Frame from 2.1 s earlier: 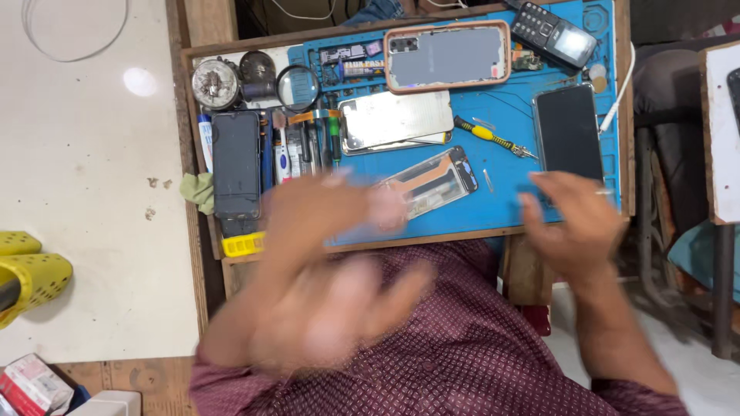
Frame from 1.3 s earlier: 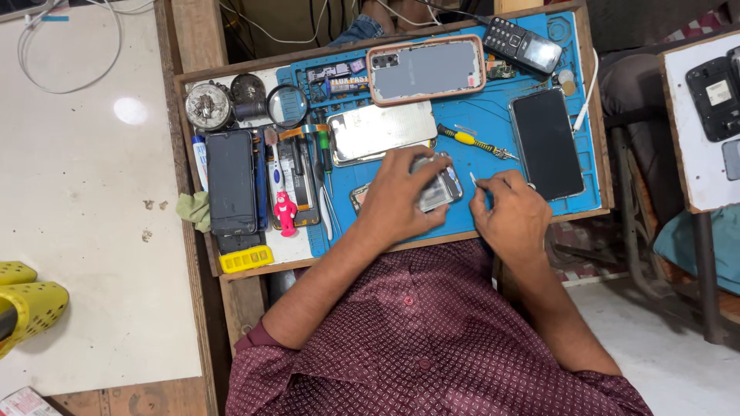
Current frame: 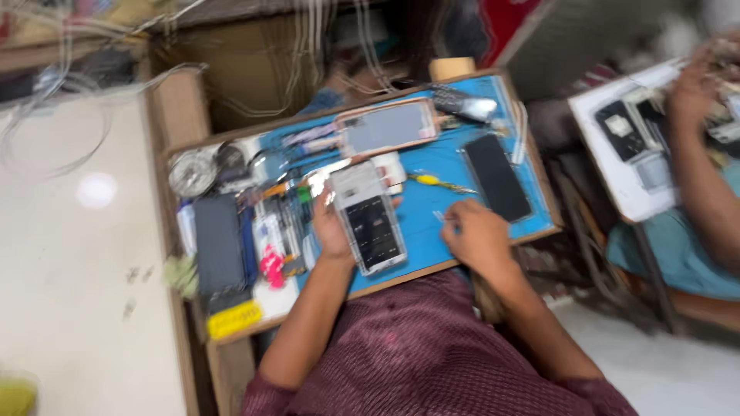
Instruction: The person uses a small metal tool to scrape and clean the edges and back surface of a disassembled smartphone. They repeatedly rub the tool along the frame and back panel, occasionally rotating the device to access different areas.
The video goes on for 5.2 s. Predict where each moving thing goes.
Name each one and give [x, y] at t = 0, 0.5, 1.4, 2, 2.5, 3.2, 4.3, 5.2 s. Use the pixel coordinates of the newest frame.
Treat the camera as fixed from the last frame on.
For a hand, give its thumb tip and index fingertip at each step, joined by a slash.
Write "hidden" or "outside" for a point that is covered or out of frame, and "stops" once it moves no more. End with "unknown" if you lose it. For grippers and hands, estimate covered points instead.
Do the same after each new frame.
disassembled smartphone frame: [367, 217] [366, 215] [366, 212] [354, 213] [352, 209] [349, 217] [347, 231] [357, 212]
small metal scraping blade: [439, 216] [439, 216] [439, 216] [439, 216] [439, 216] [439, 216] [424, 223] [434, 206]
left hand: [324, 183]/[363, 159] [306, 188]/[354, 160] [303, 188]/[350, 158] [285, 199]/[334, 165] [284, 194]/[334, 161] [283, 195]/[332, 164] [296, 196]/[347, 171] [302, 193]/[353, 161]
right hand: [448, 224]/[450, 216] [447, 223]/[448, 218] [447, 221]/[447, 213] [475, 209]/[471, 202] [440, 225]/[429, 204] [433, 230]/[428, 211] [433, 236]/[430, 219] [440, 216]/[442, 206]

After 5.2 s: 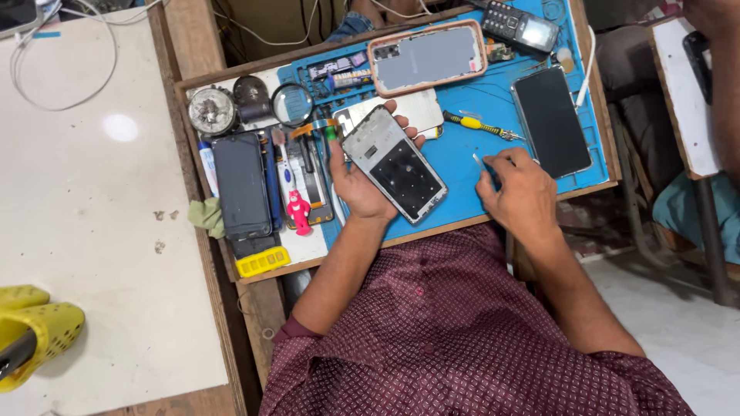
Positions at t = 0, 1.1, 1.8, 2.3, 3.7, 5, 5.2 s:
disassembled smartphone frame: [394, 164] [396, 166] [432, 158] [436, 163] [428, 168] stops
small metal scraping blade: [479, 162] hidden [445, 123] [435, 111] hidden hidden [428, 116]
left hand: [329, 140]/[389, 104] [328, 135]/[388, 104] [376, 129]/[430, 105] [390, 137]/[428, 110] [390, 141]/[426, 114] stops
right hand: [483, 175]/[487, 162] [478, 171]/[480, 158] [453, 133]/[457, 126] [442, 110]/[456, 106] [420, 122]/[433, 125] [416, 128]/[431, 129] [430, 114]/[443, 116]

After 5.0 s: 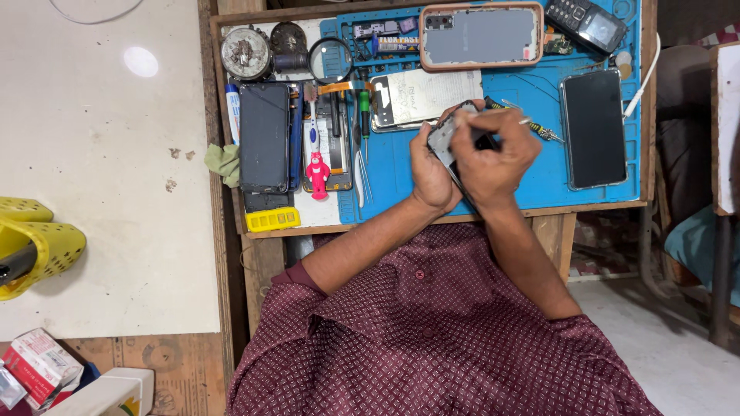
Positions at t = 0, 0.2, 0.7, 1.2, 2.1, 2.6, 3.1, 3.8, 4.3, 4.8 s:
disassembled smartphone frame: [458, 158] [462, 160] [462, 161] [472, 157] [469, 171] stops
small metal scraping blade: hidden [474, 103] [481, 105] [489, 107] [456, 127] [455, 123] [450, 130] hidden hidden hidden
left hand: [425, 123]/[469, 105] [426, 123]/[471, 103] [427, 120]/[471, 101] [420, 114]/[478, 100] [441, 122]/[477, 113] [442, 121]/[477, 116] [434, 126]/[469, 116] stops
right hand: [459, 114]/[475, 118] [476, 102]/[490, 106] [469, 108]/[483, 111] [488, 112]/[496, 111] [460, 132]/[465, 123] [459, 126]/[467, 121] [453, 133]/[459, 127] [453, 127]/[459, 124] [450, 138]/[456, 131] [450, 136]/[458, 131]

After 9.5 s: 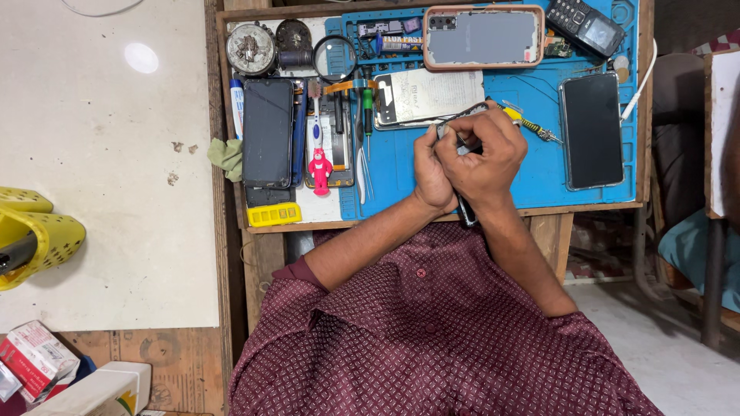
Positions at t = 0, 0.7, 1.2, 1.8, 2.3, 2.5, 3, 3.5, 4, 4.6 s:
left hand: [432, 128]/[465, 127] [427, 131]/[461, 113] [430, 133]/[472, 116] [430, 131]/[472, 121] [432, 132]/[472, 114] [434, 128]/[481, 111] [435, 127]/[481, 121] [434, 126]/[477, 123] [434, 127]/[468, 134] [431, 129]/[465, 113]
right hand: [447, 132]/[455, 129] [481, 110]/[486, 107] [486, 111]/[492, 105] [455, 133]/[462, 129] [483, 113]/[491, 109] [457, 133]/[463, 129] [451, 135]/[457, 128] [446, 139]/[453, 131] [448, 134]/[454, 127] [477, 114]/[483, 108]

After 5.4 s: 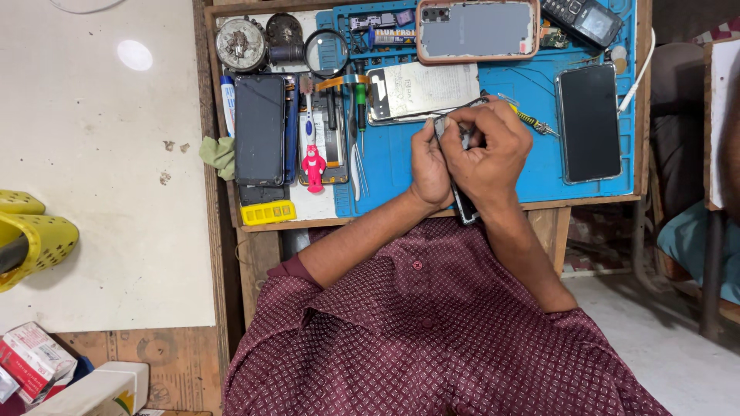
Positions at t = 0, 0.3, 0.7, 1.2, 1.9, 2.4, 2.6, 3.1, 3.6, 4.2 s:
right hand: [449, 123]/[456, 119] [482, 102]/[487, 99] [472, 105]/[476, 95] [472, 101]/[477, 95] [431, 127]/[438, 118] [437, 125]/[444, 118] [446, 118]/[452, 114] [436, 126]/[444, 121] [433, 127]/[441, 120] [434, 121]/[443, 115]

